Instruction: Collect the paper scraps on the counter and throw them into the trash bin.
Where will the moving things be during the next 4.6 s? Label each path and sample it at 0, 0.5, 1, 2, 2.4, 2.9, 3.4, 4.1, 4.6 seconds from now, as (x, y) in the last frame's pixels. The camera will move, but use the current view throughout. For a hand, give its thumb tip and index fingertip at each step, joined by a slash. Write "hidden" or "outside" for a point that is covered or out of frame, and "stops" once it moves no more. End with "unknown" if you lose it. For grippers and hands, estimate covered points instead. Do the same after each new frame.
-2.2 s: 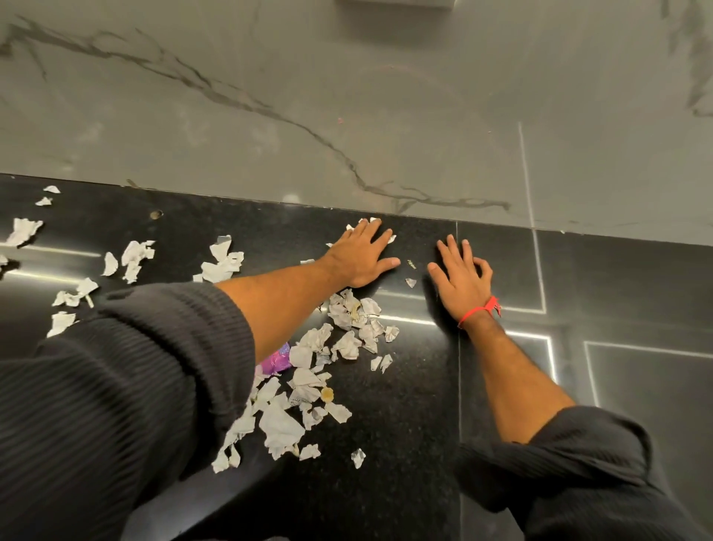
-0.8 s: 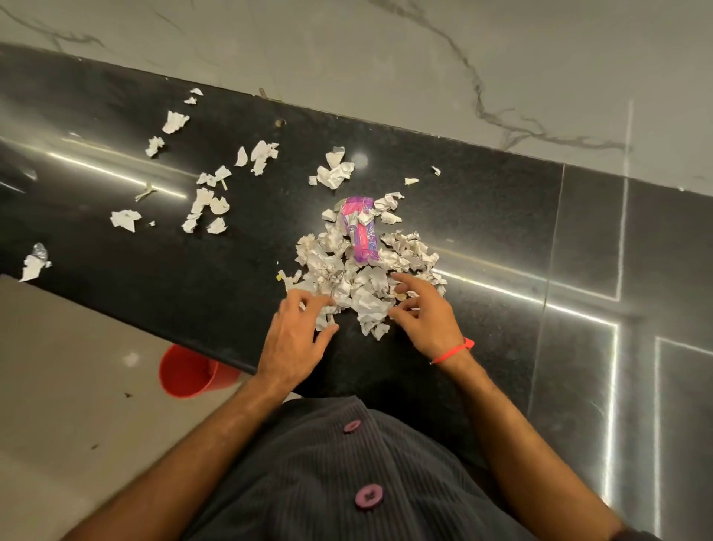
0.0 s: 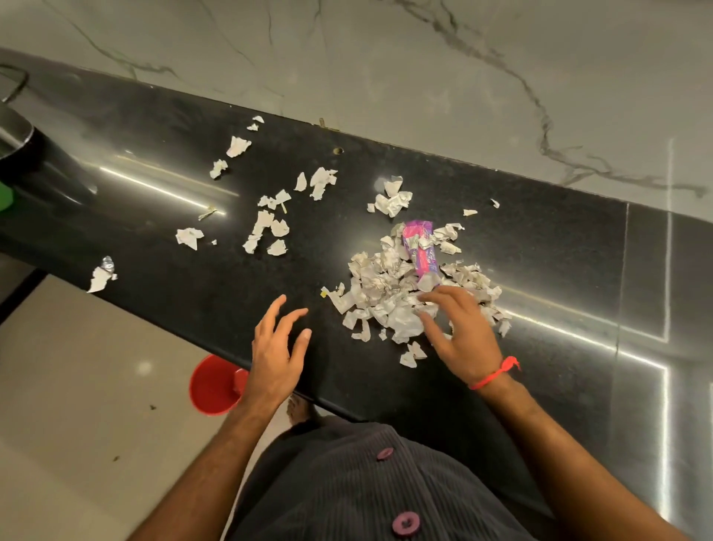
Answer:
white torn paper scraps: (407, 288) (422, 284) (422, 284) (422, 284) (422, 284) (422, 284) (422, 284) (402, 280) (408, 278)
left hand: (307, 333)/(305, 312) (157, 274)/(146, 256) (207, 275)/(208, 250) (233, 195)/(245, 185) (258, 175)/(253, 158) (259, 169)/(265, 154) (270, 142)/(261, 123) (239, 219)/(253, 209) (295, 282)/(277, 253)
right hand: (423, 313)/(422, 297) (232, 298)/(234, 261) (186, 253)/(181, 235) (252, 212)/(264, 195) (276, 222)/(291, 211) (275, 197)/(291, 177) (291, 222)/(305, 202) (292, 235)/(304, 220) (304, 279)/(294, 256)

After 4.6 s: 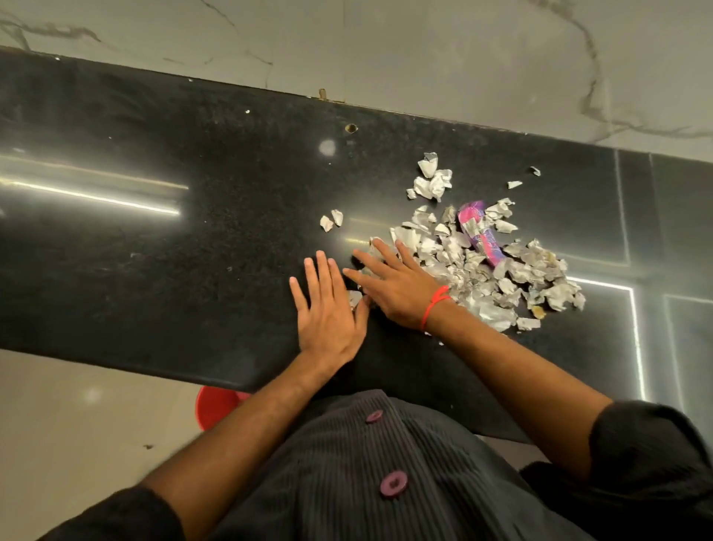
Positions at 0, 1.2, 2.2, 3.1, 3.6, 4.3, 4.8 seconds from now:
white torn paper scraps: (474, 268) (448, 284) (470, 300) (454, 229) (233, 361) (171, 459) (231, 410)
pink and purple wrapper: (480, 231) (480, 231) (480, 228) (440, 192) (212, 348) (154, 456) (219, 410)
left hand: (360, 298)/(323, 265) (452, 173)/(428, 147) (483, 256)/(464, 230) (423, 222)/(425, 228) (242, 352)/(235, 328) (172, 449)/(177, 441) (215, 410)/(224, 403)
right hand: (368, 291)/(348, 267) (530, 181)/(549, 160) (489, 255)/(487, 226) (426, 242)/(443, 218) (249, 359)/(221, 352) (153, 457)/(156, 459) (223, 406)/(224, 407)

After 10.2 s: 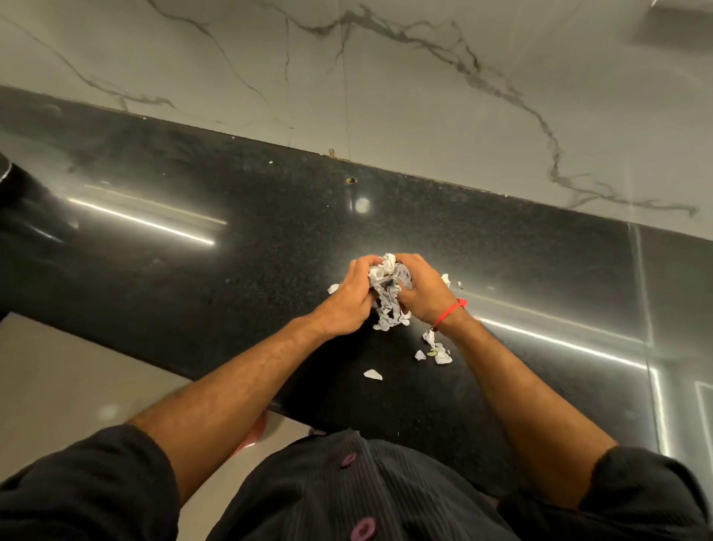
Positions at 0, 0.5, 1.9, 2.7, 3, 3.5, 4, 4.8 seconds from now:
white torn paper scraps: (388, 288) (306, 283) (193, 433) (212, 428) (212, 428) (212, 428) (212, 428) (396, 309)
left hand: (376, 290)/(381, 264) (294, 300)/(287, 273) (194, 450)/(196, 436) (172, 450)/(182, 446) (115, 460)/(119, 453) (163, 411)/(164, 391) (359, 384)/(367, 376) (364, 303)/(365, 289)
right hand: (389, 285)/(385, 266) (312, 290)/(299, 285) (190, 441)/(185, 438) (205, 426)/(201, 428) (159, 449)/(150, 450) (204, 409)/(193, 406) (374, 405)/(370, 396) (404, 351)/(417, 324)

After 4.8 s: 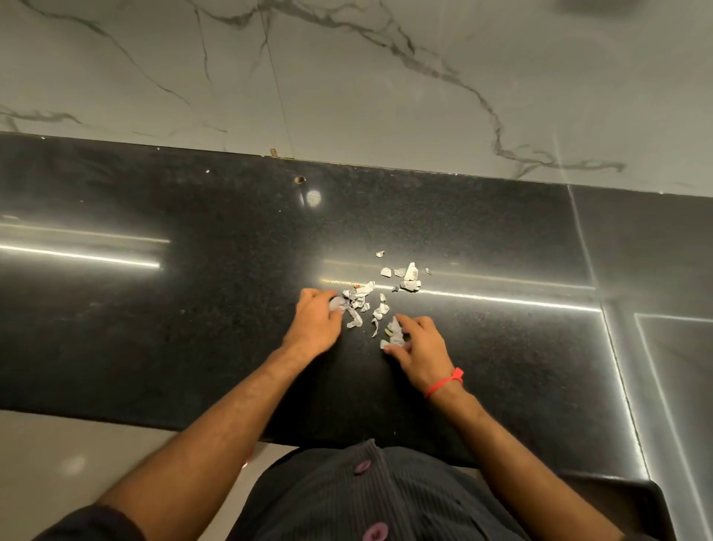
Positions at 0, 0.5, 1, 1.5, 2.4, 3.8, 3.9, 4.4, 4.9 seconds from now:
white torn paper scraps: (370, 307) (376, 305) (367, 321) (364, 331) (365, 329) (216, 403) (187, 424) (110, 494) (212, 449)
left hand: (337, 307)/(335, 292) (371, 263)/(383, 245) (338, 283)/(349, 272) (315, 316)/(317, 298) (356, 365)/(355, 296) (195, 433)/(204, 424) (158, 460)/(166, 451) outside/(69, 528) (196, 471)/(197, 465)
right hand: (385, 348)/(394, 317) (428, 280)/(420, 278) (421, 285)/(410, 273) (429, 318)/(428, 298) (374, 358)/(365, 291) (217, 412)/(206, 419) (175, 443)/(166, 447) (87, 515)/(73, 520) (201, 465)/(200, 462)

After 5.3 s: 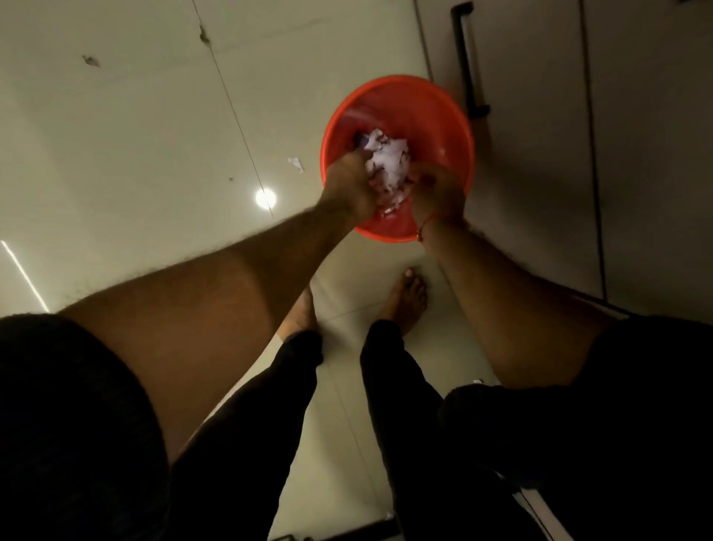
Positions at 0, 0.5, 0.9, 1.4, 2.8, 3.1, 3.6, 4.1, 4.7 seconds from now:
left hand: (369, 189)/(367, 165) (463, 231)/(493, 141) unknown
right hand: (414, 185)/(405, 174) (589, 263)/(592, 197) unknown

